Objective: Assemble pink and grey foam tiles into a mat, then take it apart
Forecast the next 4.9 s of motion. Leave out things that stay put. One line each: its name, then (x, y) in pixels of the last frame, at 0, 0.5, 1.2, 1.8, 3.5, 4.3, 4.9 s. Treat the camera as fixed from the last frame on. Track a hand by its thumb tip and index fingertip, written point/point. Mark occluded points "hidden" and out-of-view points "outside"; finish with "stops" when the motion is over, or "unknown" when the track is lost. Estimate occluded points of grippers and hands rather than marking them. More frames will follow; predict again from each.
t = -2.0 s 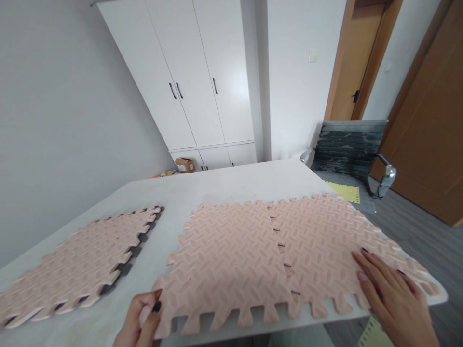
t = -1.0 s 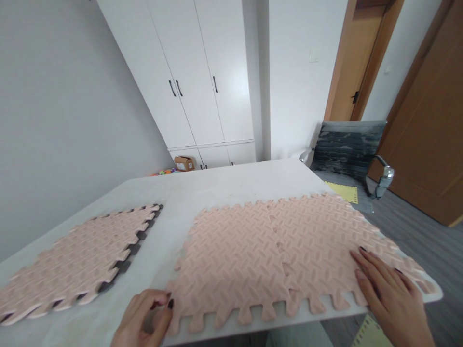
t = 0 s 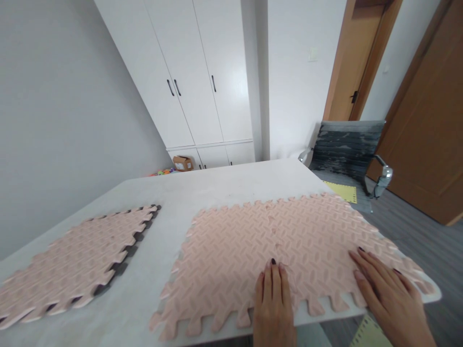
pink foam tile: (81, 251) (81, 251) (81, 251) (81, 251) (127, 208) (293, 178) (289, 179)
left hand: (290, 302)/(285, 268) (289, 311)/(283, 268) (293, 303)/(287, 265) (302, 303)/(297, 276) (97, 234)/(89, 234) (270, 194)/(268, 194) (272, 201)/(269, 195)
right hand: (362, 280)/(353, 255) (281, 237)/(273, 218) (271, 241)/(268, 215) (274, 224)/(268, 215) (282, 200)/(276, 195) (326, 175)/(324, 174) (321, 183)/(323, 179)

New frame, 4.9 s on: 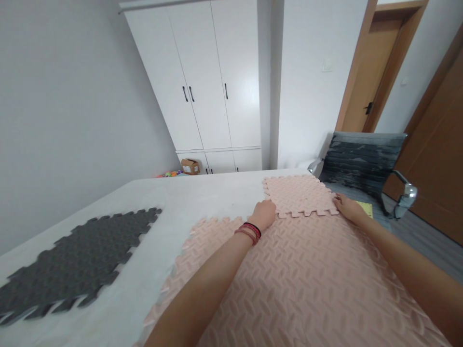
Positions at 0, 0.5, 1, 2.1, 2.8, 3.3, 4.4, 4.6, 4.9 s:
grey foam tile: (82, 254) (82, 254) (82, 254) (82, 254) (82, 254) (82, 254) (82, 254) (82, 254) (96, 238)
left hand: (278, 216)/(275, 209) (283, 220)/(281, 211) (284, 221)/(281, 213) (287, 218)/(280, 214) (292, 216)/(280, 215) (294, 216)/(280, 216) (120, 269)/(99, 285) (121, 269)/(101, 285) unknown
right hand: (334, 199)/(337, 195) (333, 201)/(334, 199) (308, 207)/(309, 196) (324, 212)/(326, 199) unknown

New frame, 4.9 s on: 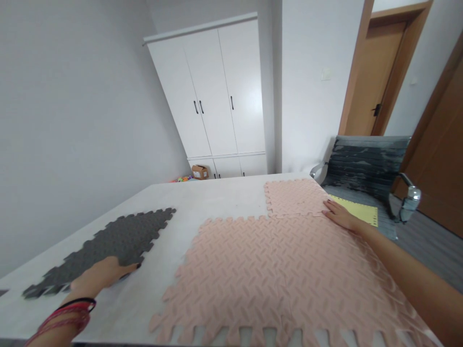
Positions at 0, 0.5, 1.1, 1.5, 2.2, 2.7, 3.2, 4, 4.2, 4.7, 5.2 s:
grey foam tile: (124, 230) (141, 213) (243, 200) (240, 199) stops
right hand: (323, 211)/(325, 203) (325, 210)/(325, 202) (325, 208)/(324, 202) (323, 209)/(323, 202) (322, 209)/(322, 201) (297, 208)/(296, 199) (263, 214)/(262, 204) (263, 216)/(263, 212) (261, 216)/(262, 215) (241, 227)/(241, 222) (227, 231)/(234, 221)

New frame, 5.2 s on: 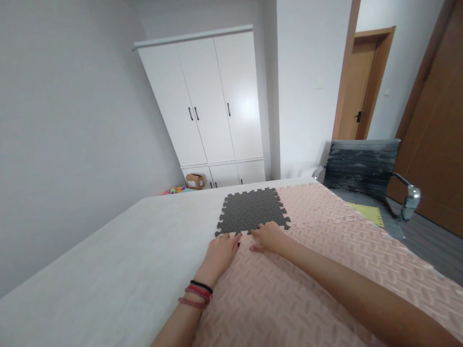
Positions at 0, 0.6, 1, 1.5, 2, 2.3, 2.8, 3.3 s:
right hand: (250, 248)/(254, 235) (278, 210)/(274, 204) (278, 208)/(275, 201) (277, 199)/(272, 195) (282, 206)/(278, 202) (287, 215)/(281, 209) (278, 232)/(273, 222) (270, 244)/(269, 235)

